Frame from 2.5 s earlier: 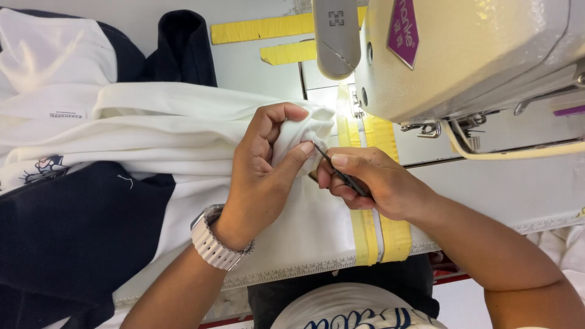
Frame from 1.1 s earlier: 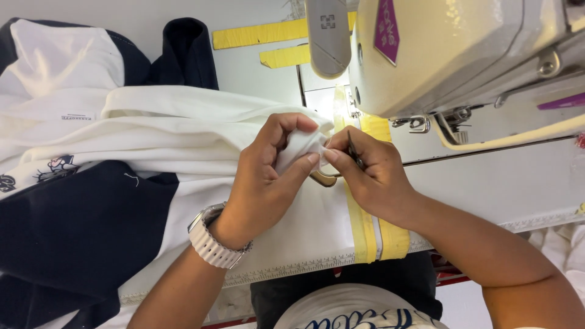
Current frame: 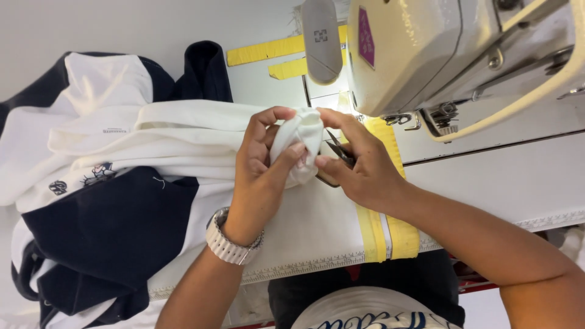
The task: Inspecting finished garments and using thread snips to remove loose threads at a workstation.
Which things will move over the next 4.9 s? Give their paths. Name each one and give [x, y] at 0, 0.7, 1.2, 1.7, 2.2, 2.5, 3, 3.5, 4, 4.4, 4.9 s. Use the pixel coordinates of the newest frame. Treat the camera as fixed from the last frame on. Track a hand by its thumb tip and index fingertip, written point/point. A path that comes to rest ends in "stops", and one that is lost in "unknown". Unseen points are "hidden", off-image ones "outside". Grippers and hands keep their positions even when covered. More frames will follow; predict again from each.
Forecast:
white and navy shirt with cartoon print: [151, 174] [178, 165] [183, 164] [182, 165] [168, 312] outside outside outside outside outside outside
black thread snips: [341, 151] [354, 140] [358, 144] [355, 141] [378, 237] outside outside outside outside outside outside
left hand: [295, 143]/[287, 115] [301, 148]/[286, 124] [299, 142]/[282, 120] [296, 139]/[280, 120] outside/[318, 262] outside outside outside outside outside outside
right hand: [318, 158]/[317, 111] [325, 155]/[325, 151] [327, 158]/[326, 154] [325, 156]/[323, 148] [333, 255]/[335, 272] outside outside outside outside outside outside

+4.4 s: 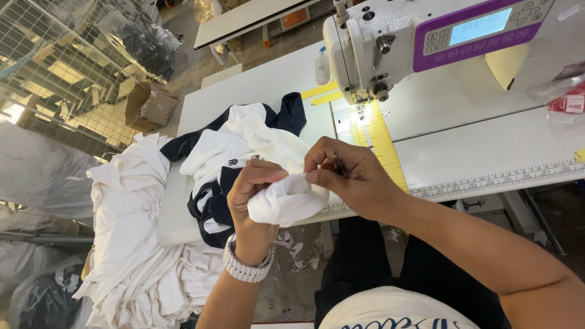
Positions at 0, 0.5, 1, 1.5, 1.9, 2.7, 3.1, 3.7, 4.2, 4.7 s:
white and navy shirt with cartoon print: [261, 164] [261, 160] [265, 163] [269, 170] [271, 167] [280, 165] [281, 165] [275, 166] [281, 180] [273, 154]
black thread snips: [340, 166] [344, 170] [347, 160] [340, 170] [362, 208] [361, 199] [357, 164] [357, 173] [325, 141] [324, 84]
left hand: [277, 183]/[283, 178] [288, 173]/[292, 169] [297, 176]/[306, 168] [319, 210]/[321, 204] [304, 182]/[315, 172] [320, 195]/[319, 176] [327, 182]/[324, 174] [319, 189]/[319, 192] [303, 169]/[317, 163] [264, 143]/[264, 144]
right hand: [306, 170]/[306, 173] [313, 168]/[311, 167] [320, 159]/[313, 168] [324, 167]/[313, 172] [334, 193]/[336, 186] [337, 178]/[334, 180] [333, 173]/[332, 186] [333, 180]/[330, 186] [306, 163]/[287, 141] [288, 81]/[294, 90]

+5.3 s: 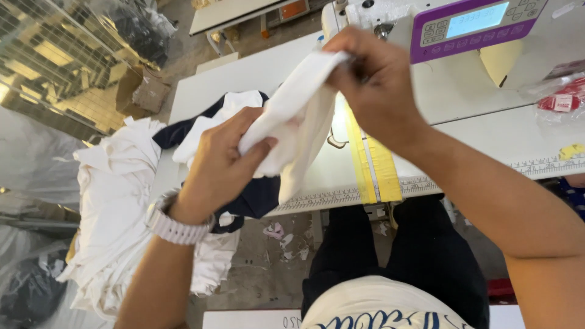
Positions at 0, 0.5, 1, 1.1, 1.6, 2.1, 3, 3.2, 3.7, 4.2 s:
white and navy shirt with cartoon print: [288, 133] [300, 132] [379, 147] [384, 177] [366, 190] [352, 174] [356, 164] [354, 167] [368, 175] [371, 171]
black thread snips: [356, 67] [513, 65] [456, 80] [448, 82] [365, 143] [359, 184] [358, 184] [359, 184] [439, 189] [434, 148]
left hand: [264, 137]/[264, 131] [263, 78]/[234, 50] [286, 159]/[258, 182] [302, 180]/[276, 200] [334, 171]/[345, 160] [340, 166]/[346, 148] [347, 150]/[346, 151] [347, 151]/[347, 151] [345, 146]/[345, 147] [338, 139]/[339, 140]
right hand: [320, 66]/[323, 71] [453, 75]/[467, 63] unknown

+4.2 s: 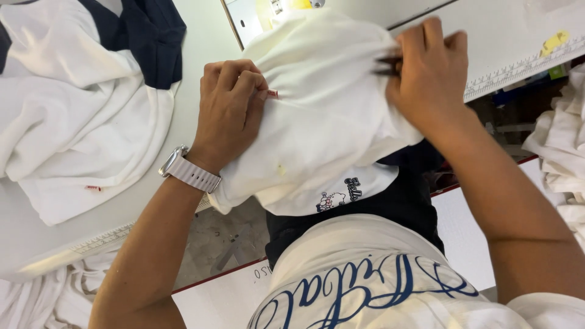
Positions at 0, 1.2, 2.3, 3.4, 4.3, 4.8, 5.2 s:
white and navy shirt with cartoon print: [315, 123] [318, 106] [258, 117] [252, 115] [256, 120] [261, 119] [263, 118]
black thread snips: [389, 66] [371, 17] [285, 115] [285, 117] [289, 108] [295, 102] [294, 100]
left hand: [258, 88]/[260, 90] [247, 86]/[257, 97] [235, 68]/[231, 55] [240, 84]/[230, 48] [243, 65]/[237, 69] [247, 68]/[241, 58] [248, 74]/[245, 72]
right hand: [401, 72]/[403, 43] [392, 19]/[382, 1] [272, 92]/[250, 81] [275, 92]/[250, 87] [286, 84]/[261, 78] [293, 80]/[266, 76] [289, 77]/[267, 74]

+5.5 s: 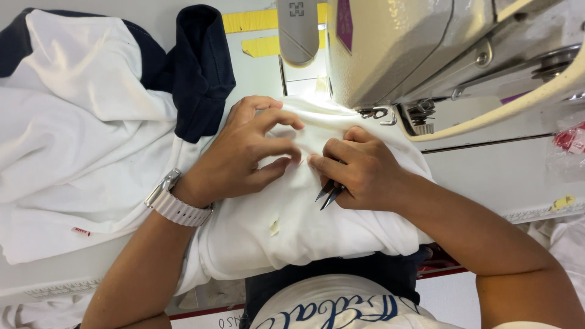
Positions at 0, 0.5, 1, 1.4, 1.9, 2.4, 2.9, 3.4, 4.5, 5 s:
white and navy shirt with cartoon print: [297, 201] [304, 197] [308, 205] [315, 214] [319, 213] [319, 214] [351, 264] [402, 280] [378, 256] outside
black thread snips: [330, 192] [331, 184] [329, 166] [325, 177] [336, 140] [339, 136] [387, 277] [370, 189] [317, 172] [457, 246]
left hand: [294, 159]/[296, 156] [296, 153]/[286, 148] [289, 134]/[274, 112] [273, 117]/[278, 107] [297, 151]/[308, 134] [299, 147]/[298, 149] [297, 312]/[305, 302] [293, 308]/[289, 312] [295, 303]/[288, 303] outside
right hand: [337, 169]/[311, 157] [337, 163]/[317, 154] [331, 145]/[324, 148] [305, 175]/[312, 151] [312, 140]/[312, 150] [313, 136]/[307, 141] [369, 261]/[395, 226] [402, 193]/[402, 181] [330, 171]/[333, 163] [441, 256]/[433, 239]

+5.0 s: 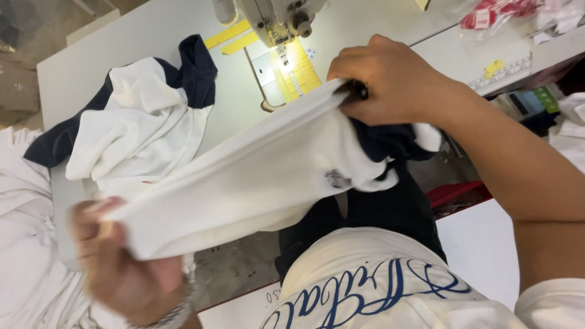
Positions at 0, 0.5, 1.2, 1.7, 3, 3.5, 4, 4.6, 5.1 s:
white and navy shirt with cartoon print: [283, 164] [235, 144] [284, 167] [276, 169] hidden outside [258, 321] stops
white shirt with navy sleeves: [137, 123] [137, 123] [137, 123] [137, 123] [137, 123] [137, 123] [137, 123] [171, 146] [172, 134]
black thread snips: [352, 90] [421, 23] [336, 90] [287, 127] hidden hidden [417, 39] stops
left hand: [115, 228]/[102, 211] outside [245, 149]/[254, 124] [255, 161]/[238, 125] unknown
right hand: [348, 103]/[335, 92] [405, 26]/[385, 23] [266, 142]/[245, 119] [278, 137]/[266, 142] unknown

